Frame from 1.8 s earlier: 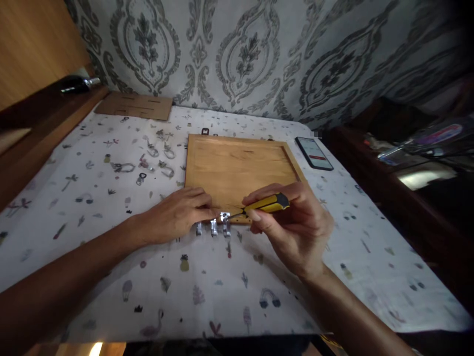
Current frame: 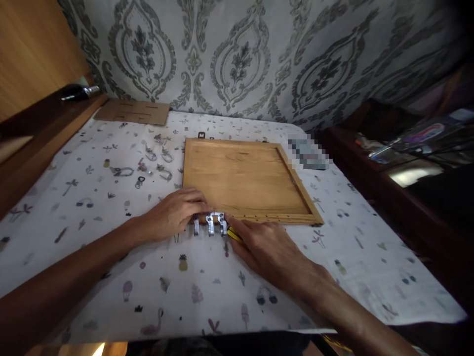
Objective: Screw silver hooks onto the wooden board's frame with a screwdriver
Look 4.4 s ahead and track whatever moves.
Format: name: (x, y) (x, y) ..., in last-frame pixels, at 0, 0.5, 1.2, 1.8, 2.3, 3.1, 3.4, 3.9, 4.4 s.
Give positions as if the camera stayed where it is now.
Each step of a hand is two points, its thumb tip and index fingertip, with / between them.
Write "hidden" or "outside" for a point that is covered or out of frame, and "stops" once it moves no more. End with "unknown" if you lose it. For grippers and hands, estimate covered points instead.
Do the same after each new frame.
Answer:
yellow and black screwdriver: (236, 236) (239, 234) (263, 199) (256, 200) (259, 194) (265, 192) (266, 193) (255, 192) (267, 191)
left hand: (198, 206)/(215, 215) (205, 212)/(221, 217) (208, 217)/(220, 219) (205, 212)/(218, 218) (206, 211)/(219, 215) (207, 209)/(219, 215) (207, 210)/(219, 215) stops
right hand: (236, 235)/(227, 226) (236, 233)/(229, 230) (265, 189)/(262, 196) (236, 198)/(245, 203) (248, 198)/(247, 198) (270, 182)/(262, 185) (271, 182)/(264, 189) (254, 191)/(242, 184) (265, 187)/(268, 189)

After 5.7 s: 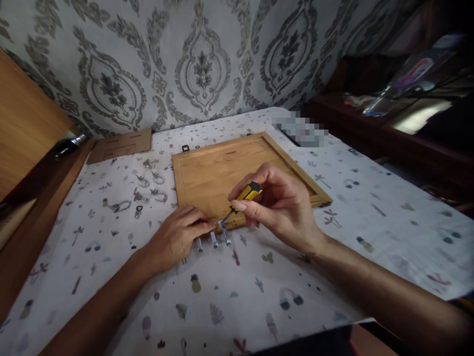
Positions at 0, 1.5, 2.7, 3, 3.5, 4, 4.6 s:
yellow and black screwdriver: (242, 200) (243, 205) (234, 206) (238, 208) stops
right hand: (229, 204)/(256, 196) (227, 213)/(247, 209) (236, 202)/(226, 201) (229, 212)/(246, 206) (237, 199)/(245, 198) (234, 202)/(241, 199) (224, 216)/(250, 209)

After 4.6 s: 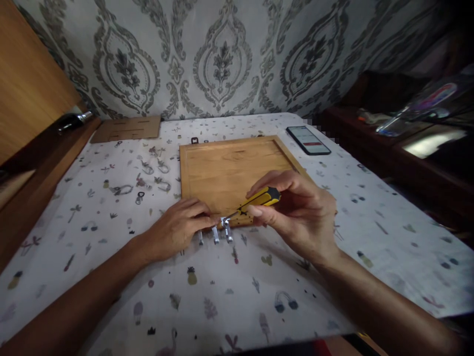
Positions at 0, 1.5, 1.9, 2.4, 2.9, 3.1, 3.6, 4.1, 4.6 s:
yellow and black screwdriver: (255, 202) (256, 209) (251, 205) (263, 196) (257, 199) (256, 199) (249, 200) (267, 199) (256, 202)
right hand: (238, 211)/(264, 207) (239, 216)/(258, 209) (246, 208)/(252, 201) (267, 187)/(274, 184) (255, 191)/(267, 191) (250, 195)/(264, 190) (251, 202)/(244, 190) (272, 192)/(280, 193) (247, 200)/(265, 198)

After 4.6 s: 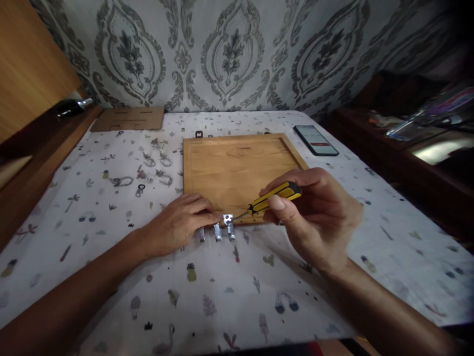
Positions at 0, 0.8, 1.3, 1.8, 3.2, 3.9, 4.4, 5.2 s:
right hand: (258, 197)/(276, 197) (252, 202)/(267, 199) (249, 209)/(270, 199) (265, 189)/(277, 190) (256, 192)/(272, 194) (271, 193)/(275, 183) (265, 193)/(266, 186) (259, 199)/(264, 195)

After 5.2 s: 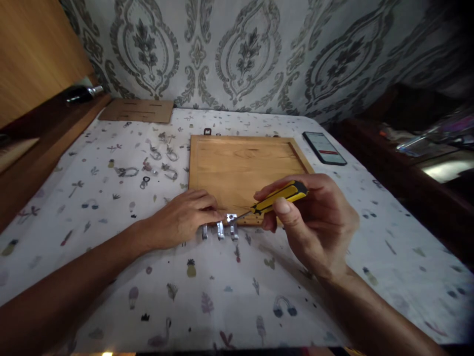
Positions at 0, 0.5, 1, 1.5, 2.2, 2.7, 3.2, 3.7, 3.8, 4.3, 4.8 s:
yellow and black screwdriver: (272, 201) (272, 203) (269, 204) (278, 202) (275, 199) (269, 198) (288, 199) (278, 199) (277, 199) (273, 207) (272, 207)
right hand: (272, 199)/(277, 195) (259, 204)/(277, 201) (267, 201)/(269, 206) (285, 197)/(276, 199) (276, 196)/(273, 199) (273, 200)/(261, 183) (293, 191)/(294, 186) (276, 191)/(279, 189) (274, 192)/(277, 188) (263, 205)/(271, 206) (267, 209)/(276, 202)

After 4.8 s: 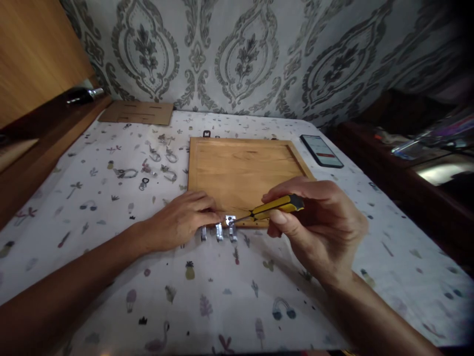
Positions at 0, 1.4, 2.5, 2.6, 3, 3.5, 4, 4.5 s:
yellow and black screwdriver: (270, 209) (286, 201) (268, 200) (270, 201) (288, 199) (277, 203) (272, 205) (270, 207)
right hand: (266, 210)/(275, 203) (289, 194)/(295, 195) (273, 199)/(267, 184) (271, 202)/(276, 195) (292, 188)/(306, 186) (280, 193)/(289, 191) (267, 206)/(283, 196) (263, 206)/(282, 202)

